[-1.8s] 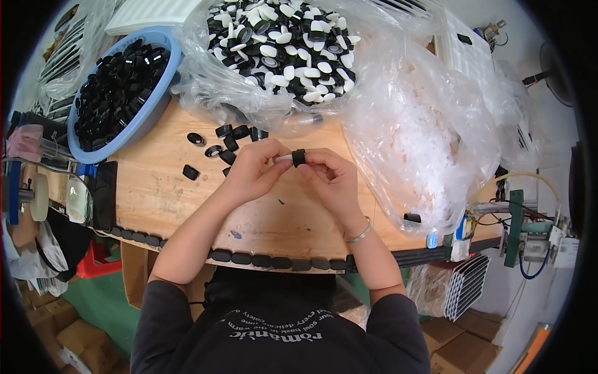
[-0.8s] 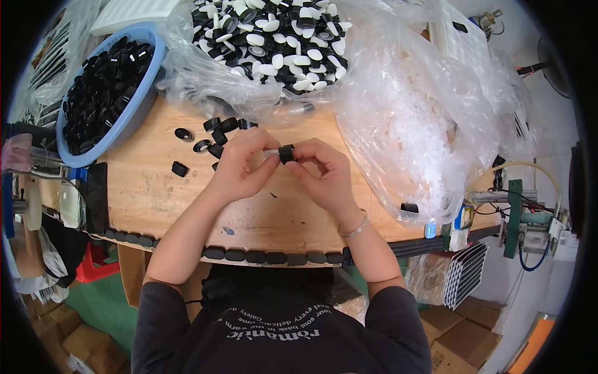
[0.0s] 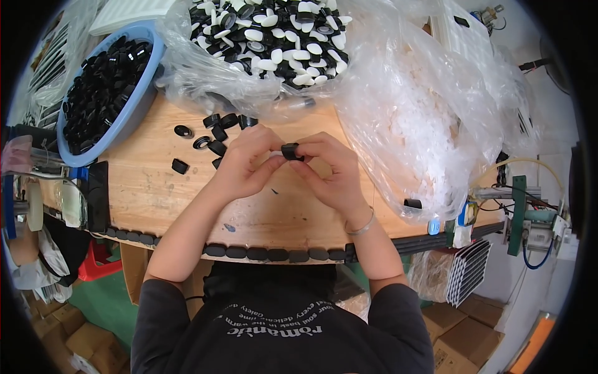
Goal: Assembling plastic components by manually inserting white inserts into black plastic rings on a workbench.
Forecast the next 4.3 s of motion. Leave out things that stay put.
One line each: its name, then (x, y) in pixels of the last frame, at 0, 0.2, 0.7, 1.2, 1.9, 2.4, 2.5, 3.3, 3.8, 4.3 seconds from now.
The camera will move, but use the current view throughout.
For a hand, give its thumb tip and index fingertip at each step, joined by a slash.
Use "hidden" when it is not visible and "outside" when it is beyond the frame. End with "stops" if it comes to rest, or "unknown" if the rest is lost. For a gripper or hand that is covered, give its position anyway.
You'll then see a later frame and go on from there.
black oval plastic ring: (291, 151) (289, 155) (292, 151) (289, 142) (284, 146) (292, 162) (292, 164) (280, 143) (282, 145) (286, 145)
white plastic insert: (277, 154) (275, 158) (277, 153) (276, 143) (283, 146) (291, 162) (291, 163) (279, 143) (277, 147) (274, 151)
small translucent plastic piece: hidden hidden hidden hidden hidden hidden (429, 183) (362, 144) (290, 142) (292, 143)
left hand: (280, 162)/(281, 152) (276, 161)/(279, 153) (276, 160)/(277, 153) (283, 159)/(283, 122) (279, 158)/(285, 130) (287, 172)/(297, 148) (286, 173)/(298, 149) (286, 157)/(282, 129) stops
right hand: (294, 163)/(297, 152) (293, 166)/(295, 156) (293, 163)/(295, 156) (291, 152)/(293, 145) (319, 145)/(327, 131) (443, 178)/(445, 176) (432, 183)/(436, 182) (375, 140)/(380, 134) (291, 144)/(302, 147) (295, 146)/(304, 147)

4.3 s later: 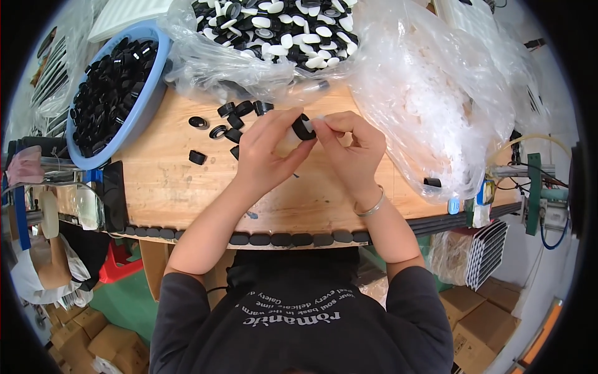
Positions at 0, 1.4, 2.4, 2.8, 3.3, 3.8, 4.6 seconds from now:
black oval plastic ring: (304, 127) (300, 139) (301, 139) (300, 140) (300, 127) (289, 116) (307, 131)
white plastic insert: (292, 134) hidden hidden hidden hidden (287, 116) hidden
small translucent plastic piece: (310, 124) (301, 139) (301, 138) (298, 131) (293, 124) (289, 116) hidden
left hand: (305, 140)/(301, 110) (303, 145)/(302, 115) (307, 151)/(305, 117) (306, 149)/(308, 120) (300, 139)/(306, 111) (283, 127)/(288, 93) (304, 143)/(309, 117)
right hand: (313, 128)/(322, 127) (306, 141)/(298, 126) (304, 141)/(296, 129) (300, 137)/(296, 132) (301, 129)/(295, 126) (400, 96)/(398, 95) (314, 127)/(315, 127)

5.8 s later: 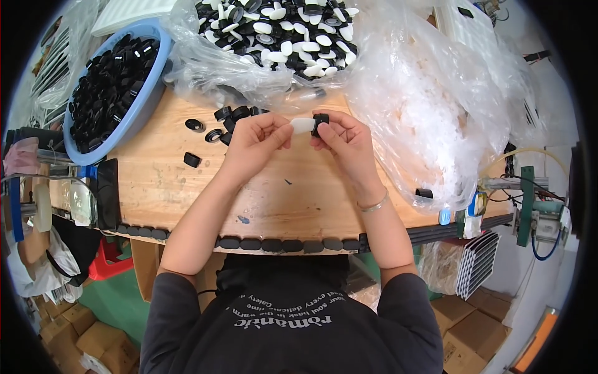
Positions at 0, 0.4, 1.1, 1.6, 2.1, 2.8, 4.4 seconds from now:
black oval plastic ring: hidden hidden hidden hidden hidden (287, 141) (308, 131)
left hand: (289, 129)/(291, 128) (289, 127)/(289, 129) (243, 125)/(230, 119) (247, 135)/(248, 127) (259, 134)/(267, 120) (282, 147)/(293, 130) (296, 139)/(295, 129)
right hand: (321, 126)/(314, 112) (315, 131)/(310, 117) (341, 81)/(345, 61) (438, 119)/(437, 117) (448, 80)/(452, 78) (447, 73)/(450, 65) (311, 142)/(306, 125)

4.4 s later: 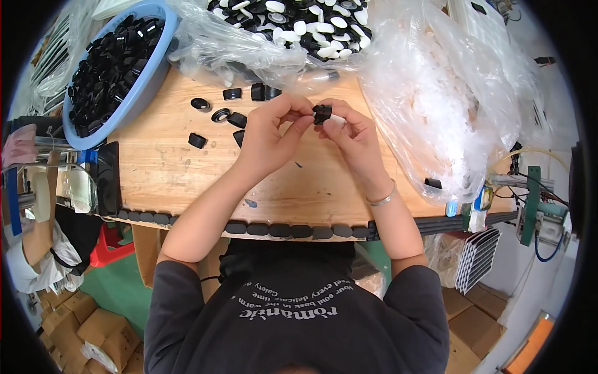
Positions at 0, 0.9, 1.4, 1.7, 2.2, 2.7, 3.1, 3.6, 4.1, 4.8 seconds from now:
white plastic insert: (336, 121) (329, 116) (326, 116) (327, 117) (328, 112) (311, 117) (309, 125) (303, 123) (302, 124) (324, 123)
left hand: (308, 121)/(308, 111) (308, 116)/(307, 115) (306, 119)/(305, 117) (306, 123)/(306, 119) (307, 121)/(306, 118) (305, 121)/(307, 118) (301, 127)/(305, 120) (301, 125)/(308, 118) (304, 127)/(310, 121) (310, 133)/(318, 106)
right hand: (325, 125)/(319, 108) (317, 125)/(339, 103) (317, 130)/(328, 117) (318, 130)/(329, 114) (319, 123)/(336, 106) (320, 125)/(335, 102) (319, 135)/(330, 117) (318, 135)/(325, 126) (318, 136)/(324, 124) (321, 137)/(329, 128)

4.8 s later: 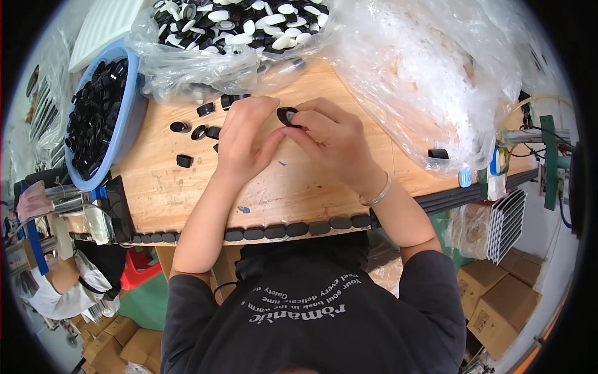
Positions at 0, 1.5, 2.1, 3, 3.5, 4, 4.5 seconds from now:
black oval plastic ring: (288, 117) (271, 117) (270, 121) (273, 115) (270, 115) (249, 94) (242, 97)
white plastic insert: (290, 117) (271, 117) (270, 121) (273, 115) (270, 115) (249, 94) (242, 97)
left hand: (283, 129)/(278, 102) (276, 128)/(265, 103) (276, 134)/(264, 107) (275, 130)/(269, 102) (271, 127)/(264, 101) (259, 110)/(240, 84) (253, 113)/(236, 86)
right hand: (292, 131)/(295, 121) (409, 32)/(397, 25) outside (454, 74)/(452, 66) (442, 75)/(442, 72) (430, 80)/(432, 78) (448, 88)/(449, 82)

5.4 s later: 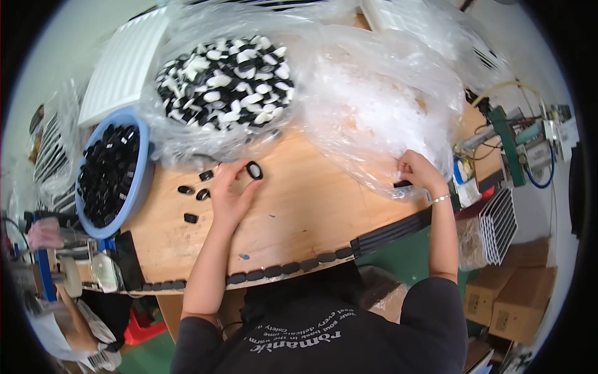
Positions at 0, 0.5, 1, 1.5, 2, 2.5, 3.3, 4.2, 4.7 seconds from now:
black oval plastic ring: (254, 170) (257, 169) (259, 175) (257, 176) (260, 177) (264, 179) (251, 169) (259, 170) (264, 172)
small translucent plastic piece: hidden (321, 130) (265, 167) (258, 176) (261, 175) (263, 176) (251, 169) (259, 170) (264, 171)
left hand: (255, 180)/(246, 160) (263, 180)/(251, 161) (267, 181)/(250, 168) (255, 185)/(249, 169) (265, 184)/(253, 166) (268, 186)/(258, 169) (258, 178)/(246, 161) (263, 179)/(251, 162) (267, 182)/(257, 163)
right hand: (402, 175)/(403, 169) (329, 131)/(326, 118) (269, 171)/(275, 169) (263, 184)/(263, 178) (263, 181)/(258, 170) (262, 179)/(258, 175) (272, 158)/(269, 156) (362, 120)/(362, 118) (278, 163)/(283, 162)

